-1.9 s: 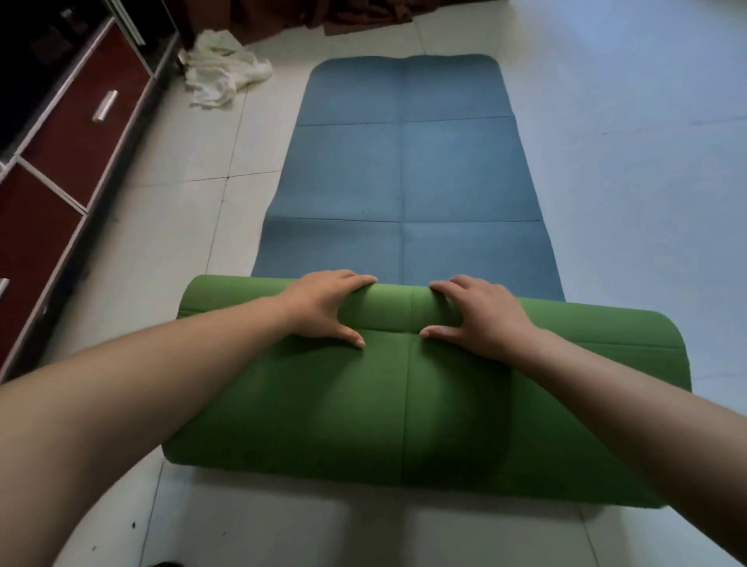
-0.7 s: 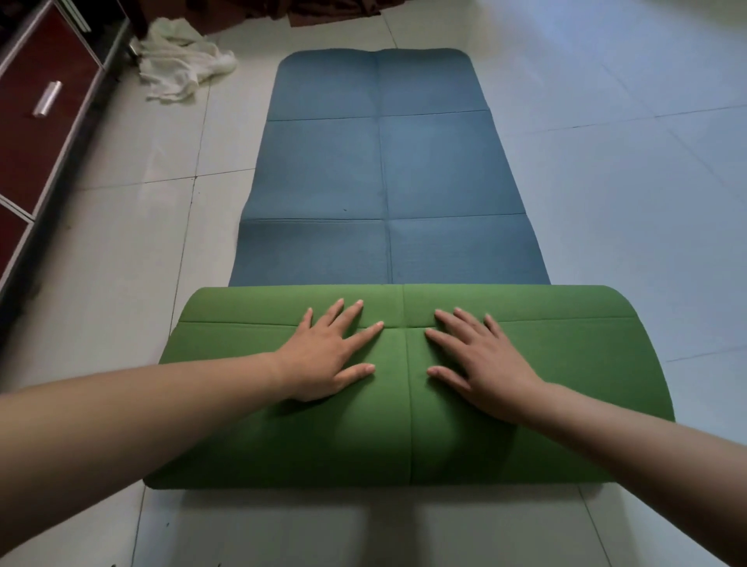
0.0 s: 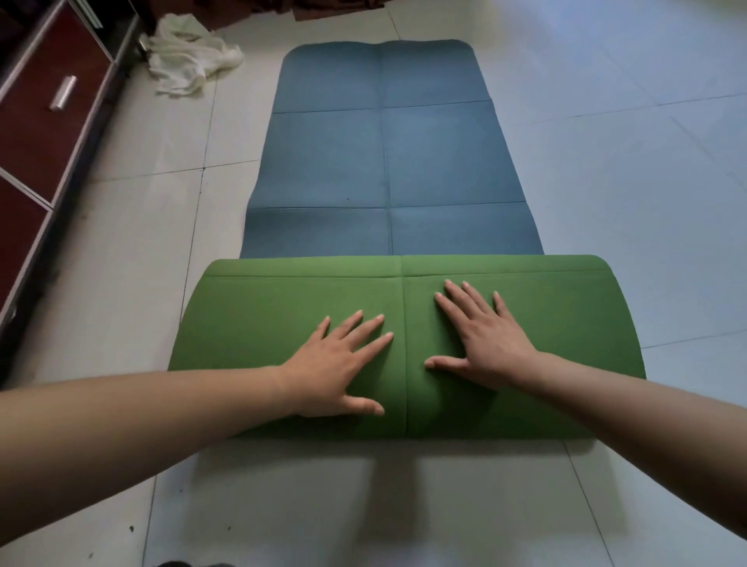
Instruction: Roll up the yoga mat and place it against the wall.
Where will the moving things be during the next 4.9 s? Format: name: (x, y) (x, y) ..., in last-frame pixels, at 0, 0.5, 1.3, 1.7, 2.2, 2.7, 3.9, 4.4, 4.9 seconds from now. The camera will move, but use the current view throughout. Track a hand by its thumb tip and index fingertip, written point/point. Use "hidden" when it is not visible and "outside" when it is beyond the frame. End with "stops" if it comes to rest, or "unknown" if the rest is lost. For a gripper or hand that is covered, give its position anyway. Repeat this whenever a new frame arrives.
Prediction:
green and blue yoga mat: (400, 292) (395, 277) (372, 224) (393, 209) (409, 188) (383, 170) (403, 128) (385, 119) (382, 111)
left hand: (384, 410)/(393, 329) (372, 364)/(385, 288) (371, 305)/(376, 226) (358, 280)/(359, 218) (373, 280)/(381, 214) (369, 211)/(375, 170) (373, 170)/(368, 152) (381, 125)/(380, 105) (363, 170)/(364, 115)
right hand: (424, 360)/(437, 288) (423, 394)/(421, 306) (407, 336)/(419, 255) (405, 255)/(409, 192) (403, 241)/(409, 198) (388, 213)/(404, 179) (386, 153)/(387, 142) (407, 179)/(413, 137) (401, 122)/(411, 87)

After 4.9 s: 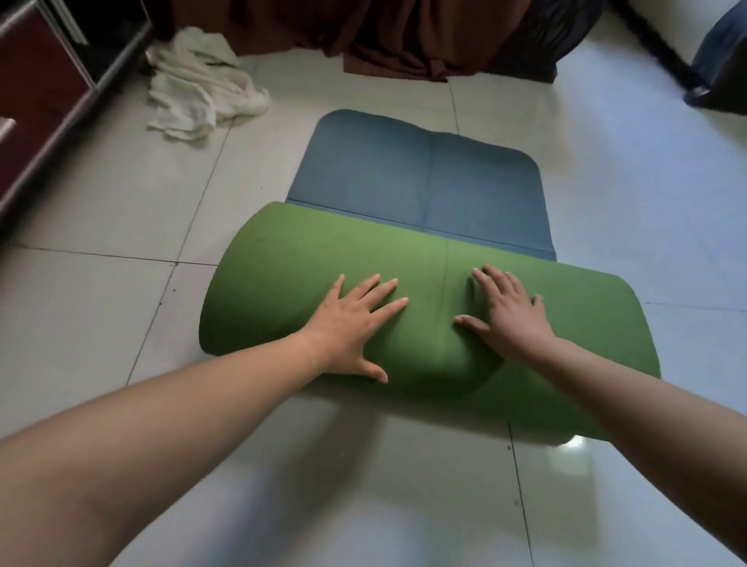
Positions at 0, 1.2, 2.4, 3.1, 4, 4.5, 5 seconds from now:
green and blue yoga mat: (432, 292) (448, 228) (449, 183) (441, 164) (459, 157) (453, 131) (432, 123)
left hand: (388, 377)/(407, 293) (396, 290)/(435, 230) (418, 230)/(427, 161) (427, 179)/(434, 145) (422, 175)/(442, 121) (425, 141)/(441, 100) (397, 137)/(407, 105)
right hand: (454, 313)/(477, 263) (475, 248)/(510, 214) (456, 181)/(469, 161) (451, 205)/(473, 154) (447, 138)/(467, 111) (445, 159)/(464, 116) (415, 152)/(438, 109)

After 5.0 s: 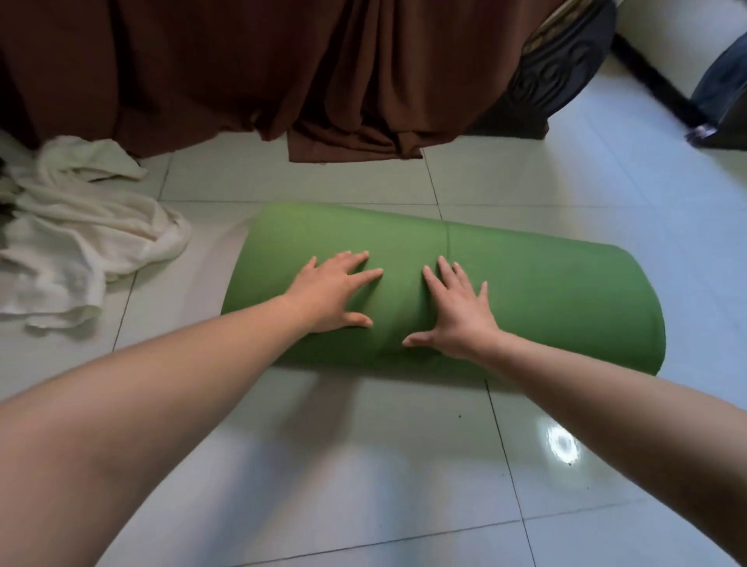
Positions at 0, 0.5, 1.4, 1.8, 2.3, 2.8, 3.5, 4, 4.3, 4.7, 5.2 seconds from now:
green and blue yoga mat: (420, 292) (423, 275) (446, 271) (449, 273) (474, 269) (510, 243) outside hidden hidden hidden hidden
left hand: (372, 324)/(381, 265) (343, 320)/(366, 251) (280, 273)/(232, 237) (278, 279)/(247, 257) (282, 256)/(248, 220) (312, 210)/(276, 176) outside unknown
right hand: (401, 341)/(426, 263) (409, 296)/(426, 241) (357, 320)/(375, 240) (360, 324)/(377, 246) (379, 309)/(398, 228) (414, 280)/(433, 207) outside unknown

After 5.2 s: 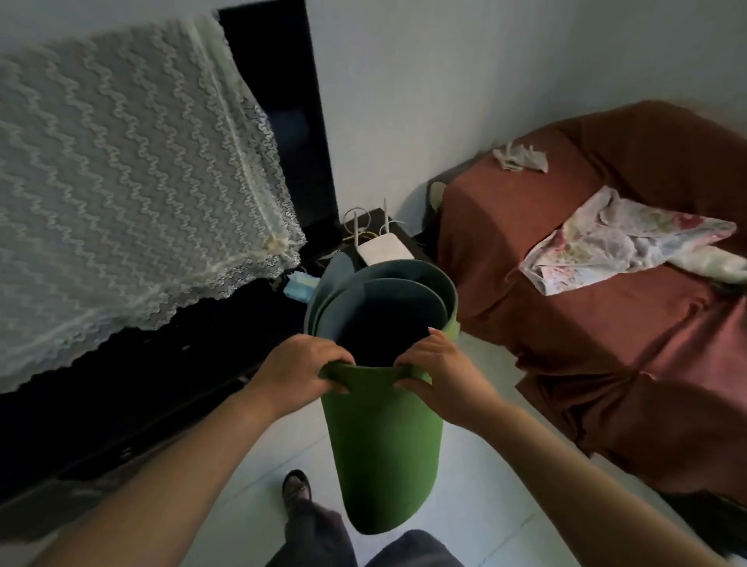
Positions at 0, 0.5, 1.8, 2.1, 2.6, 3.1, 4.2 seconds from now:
green and blue yoga mat: (381, 397) (211, 530) outside outside outside outside outside
left hand: (350, 389)/(356, 365) (174, 533)/(177, 492) outside outside outside outside outside
right hand: (396, 376)/(391, 360) (227, 487)/(219, 466) outside outside outside outside outside

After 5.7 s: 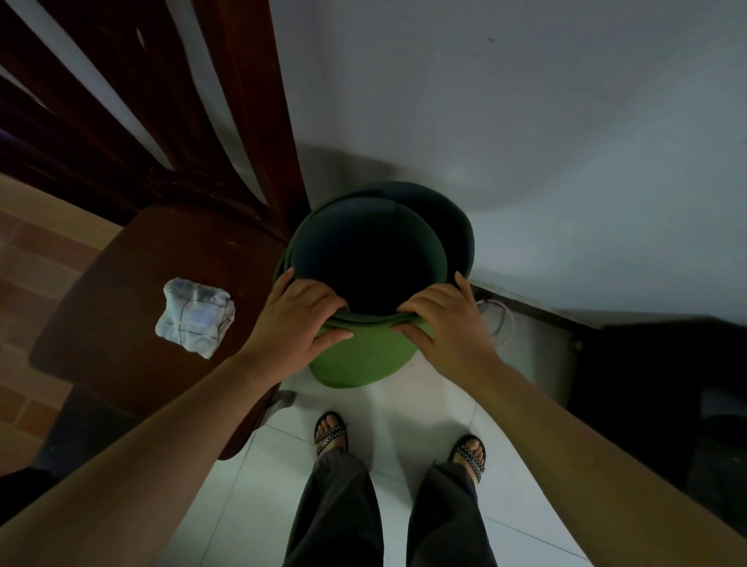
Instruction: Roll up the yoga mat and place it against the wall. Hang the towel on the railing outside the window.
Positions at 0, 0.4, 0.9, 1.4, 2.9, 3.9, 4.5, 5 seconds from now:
green and blue yoga mat: (376, 298) (380, 302) (388, 333) (373, 407) (373, 407) hidden hidden hidden
left hand: (350, 330)/(340, 307) (364, 351)/(352, 324) (355, 396)/(351, 351) (357, 441)/(357, 384) unknown
right hand: (395, 325)/(400, 311) (402, 351)/(405, 328) (418, 386)/(423, 353) (429, 446)/(433, 397) unknown

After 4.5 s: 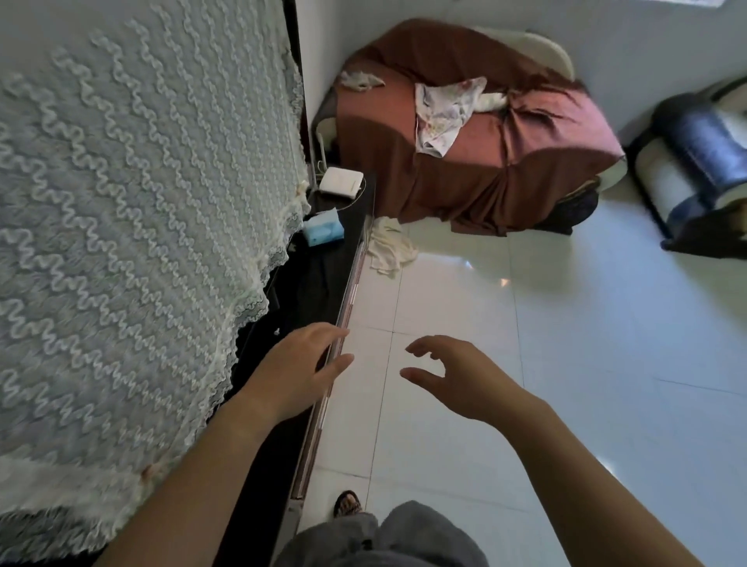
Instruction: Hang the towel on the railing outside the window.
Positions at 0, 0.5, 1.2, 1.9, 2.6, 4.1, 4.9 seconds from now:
cream white towel: (390, 247) (390, 247) (390, 247) (390, 247) (390, 247) (427, 201) (465, 61)
left hand: (351, 355)/(348, 328) (396, 220)/(395, 208) (428, 125)/(427, 123) (420, 108)/(419, 109) (407, 212)/(404, 212) (419, 187)/(414, 182) (466, 46)/(465, 39)
right hand: (402, 368)/(403, 344) (424, 225)/(426, 218) (459, 120)/(460, 122) (439, 108)/(442, 112) (421, 208)/(422, 208) (432, 197)/(429, 198) (481, 43)/(482, 39)

